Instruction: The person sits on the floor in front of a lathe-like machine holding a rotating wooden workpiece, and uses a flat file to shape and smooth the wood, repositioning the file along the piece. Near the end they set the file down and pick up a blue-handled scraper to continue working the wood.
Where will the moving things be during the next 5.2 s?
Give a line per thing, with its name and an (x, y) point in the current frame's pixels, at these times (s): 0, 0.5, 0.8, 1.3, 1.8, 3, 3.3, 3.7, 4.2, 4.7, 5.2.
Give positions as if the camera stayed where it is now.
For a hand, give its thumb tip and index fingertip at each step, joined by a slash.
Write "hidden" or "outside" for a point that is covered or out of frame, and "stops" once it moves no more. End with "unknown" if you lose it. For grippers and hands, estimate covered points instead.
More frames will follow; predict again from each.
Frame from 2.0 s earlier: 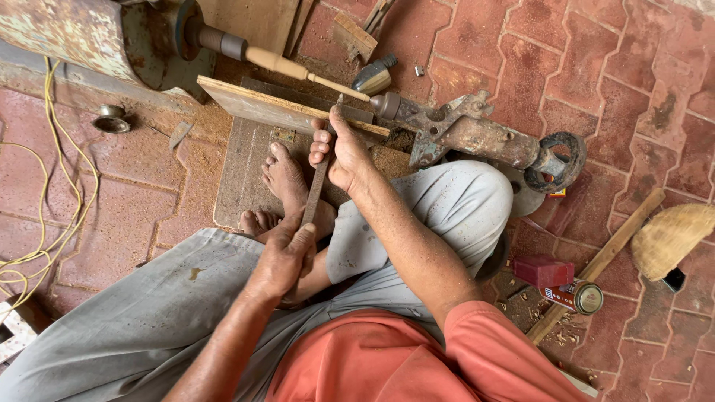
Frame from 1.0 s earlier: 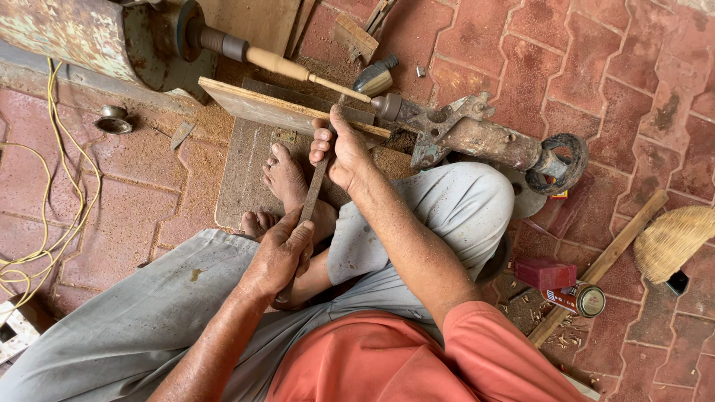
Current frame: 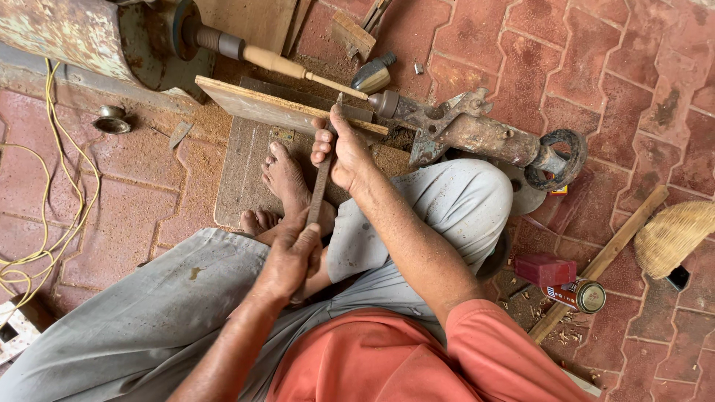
flat metal file: (318, 192) (317, 190) (310, 190) (301, 191) (329, 193) (321, 193) (324, 193) (316, 193) stops
left hand: (316, 225)/(324, 210) (314, 225)/(321, 209) (301, 220)/(310, 217) (290, 218)/(302, 209) (328, 226)/(337, 211) (316, 225)/(321, 209) (319, 226)/(324, 207) (309, 222)/(316, 215) stops
right hand: (338, 107)/(318, 124) (340, 107)/(320, 124) (342, 105)/(321, 123) (343, 106)/(319, 122) (347, 110)/(327, 126) (351, 110)/(329, 126) stops

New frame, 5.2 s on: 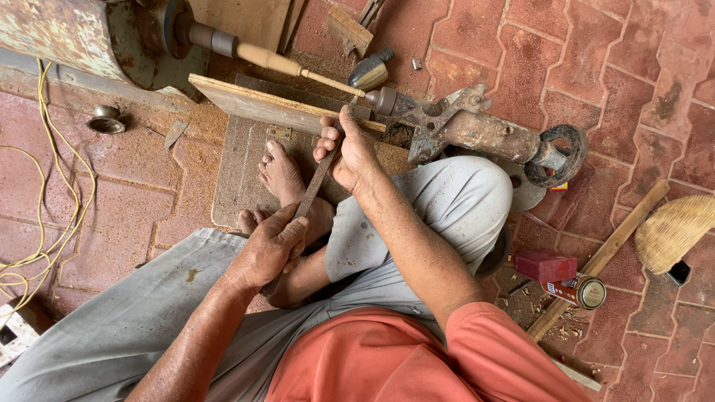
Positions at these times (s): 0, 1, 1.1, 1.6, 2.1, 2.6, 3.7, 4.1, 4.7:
flat metal file: (312, 192) (334, 192) (336, 194) (324, 192) (310, 189) (322, 189) (295, 187) (304, 187) (315, 189)
left hand: (303, 221)/(312, 213) (335, 228)/(337, 209) (339, 226)/(340, 208) (323, 228)/(325, 209) (306, 221)/(311, 230) (323, 224)/(329, 207) (286, 217)/(298, 217) (299, 218)/(306, 226) (314, 222)/(322, 207)
right hand: (351, 107)/(327, 123) (347, 107)/(328, 126) (347, 106)/(328, 127) (342, 106)/(322, 124) (340, 103)/(317, 120) (336, 103)/(317, 123) (332, 100)/(308, 117) stops

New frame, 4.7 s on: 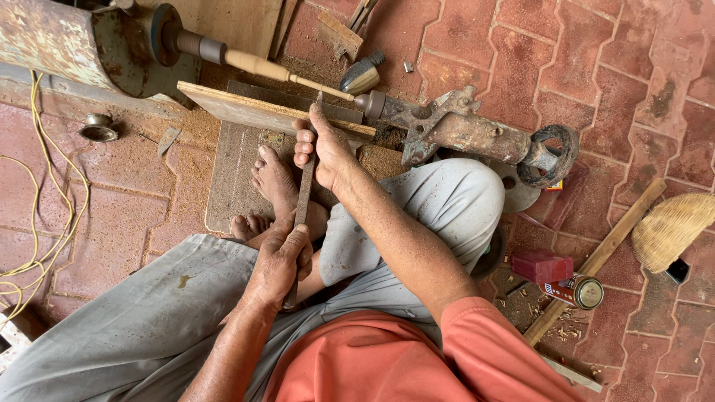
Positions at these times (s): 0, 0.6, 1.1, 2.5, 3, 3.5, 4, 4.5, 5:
flat metal file: (304, 194) (313, 195) (279, 193) (293, 193) (287, 192) (304, 191) (291, 191) (295, 190) (299, 190)
left hand: (303, 228)/(312, 212) (316, 229)/(321, 209) (273, 223)/(283, 219) (292, 221)/(301, 219) (283, 221)/(293, 217) (309, 220)/(314, 199) (288, 221)/(293, 207) (298, 220)/(304, 204) (303, 218)/(311, 201)
right hand: (317, 105)/(299, 127) (318, 104)/(300, 126) (311, 102)/(289, 120) (308, 99)/(286, 120) (304, 97)/(284, 119) (307, 96)/(288, 121) (302, 97)/(282, 119) stops

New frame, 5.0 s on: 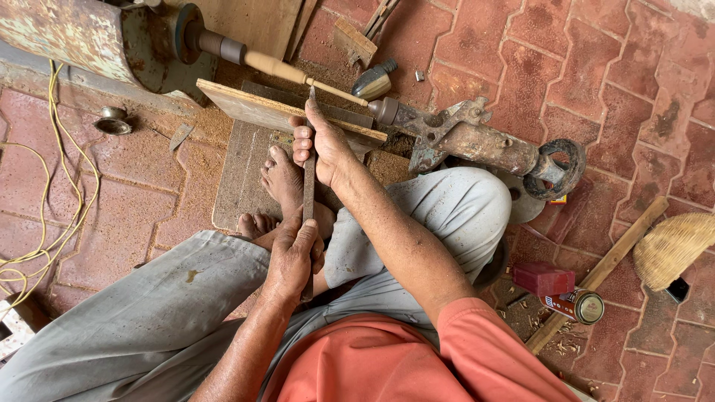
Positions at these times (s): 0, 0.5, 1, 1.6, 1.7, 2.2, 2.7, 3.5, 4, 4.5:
flat metal file: (308, 193) (302, 193) (290, 191) (296, 189) (296, 189) (300, 188) (299, 189) (327, 204) stops
left hand: (312, 221)/(319, 204) (305, 224)/(312, 211) (289, 220)/(295, 228) (294, 217)/(300, 205) (295, 217)/(302, 205) (300, 217)/(308, 203) (299, 217)/(302, 204) (322, 234)/(333, 222) (323, 234)/(334, 220) (318, 232)/(329, 226)
right hand: (313, 101)/(295, 124) (311, 103)/(289, 124) (308, 99)/(288, 117) (308, 99)/(289, 117) (307, 100)/(289, 119) (307, 97)/(288, 116) (306, 98)/(288, 118) (353, 123)/(332, 134) stops

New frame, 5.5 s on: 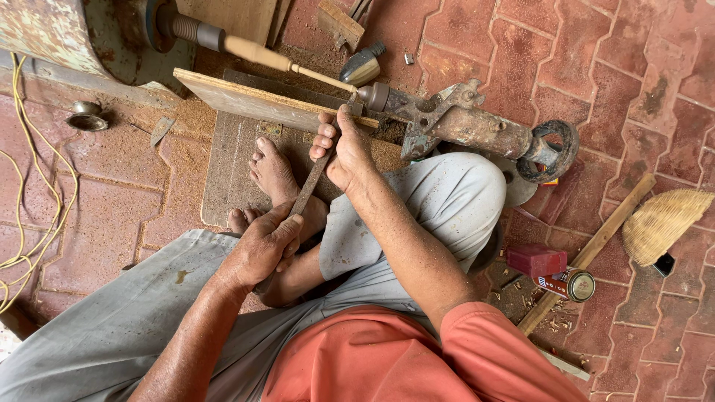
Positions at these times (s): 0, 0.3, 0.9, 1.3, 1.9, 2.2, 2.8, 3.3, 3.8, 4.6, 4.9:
flat metal file: (305, 193) (318, 193) (319, 192) (310, 191) (303, 192) (307, 193) (282, 185) (285, 181) (287, 181) stops
left hand: (298, 218)/(305, 223) (310, 225)/(320, 217) (311, 224)/(319, 210) (304, 221)/(312, 214) (299, 217)/(306, 221) (302, 220)/(311, 225) (280, 217)/(292, 216) (284, 210)/(296, 204) (287, 210)/(298, 204) (292, 209)/(303, 205) (292, 206)/(307, 208)
right hand: (347, 106)/(325, 119) (346, 108)/(325, 122) (346, 107)/(325, 121) (347, 106)/(325, 121) (347, 105)/(324, 119) (345, 107)/(323, 121) (295, 94)/(276, 107) (296, 89)/(277, 104) stops

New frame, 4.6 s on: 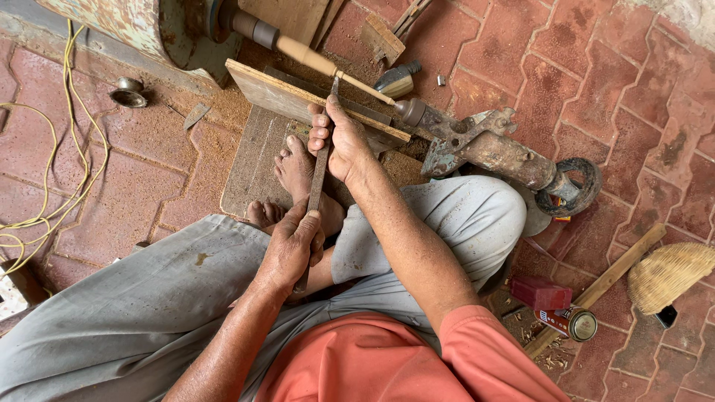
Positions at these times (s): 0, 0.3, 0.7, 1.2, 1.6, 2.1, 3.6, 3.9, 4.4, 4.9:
flat metal file: (317, 183) (318, 182) (319, 181) (317, 184) (323, 199) (298, 210) (210, 335) (240, 362) hidden hidden
blue-handled flat scraper: hidden hidden hidden hidden hidden hidden (158, 307) (158, 307) (230, 245) (316, 172)
left hand: (316, 212)/(326, 209) (317, 209)/(329, 213) (319, 210)/(328, 197) (316, 215)/(324, 218) (317, 235)/(330, 227) (294, 243)/(302, 225) (237, 353)/(217, 338) (204, 342)/(195, 340) (174, 343)/(152, 343) (307, 242)/(294, 208)
right hand: (333, 95)/(313, 108) (334, 95)/(312, 108) (331, 92)/(311, 107) (331, 96)/(311, 110) (338, 104)/(318, 116) (314, 93)/(293, 107) (280, 234)/(285, 223) (297, 193)/(296, 187) (320, 192)/(314, 184) (354, 145)/(314, 151)

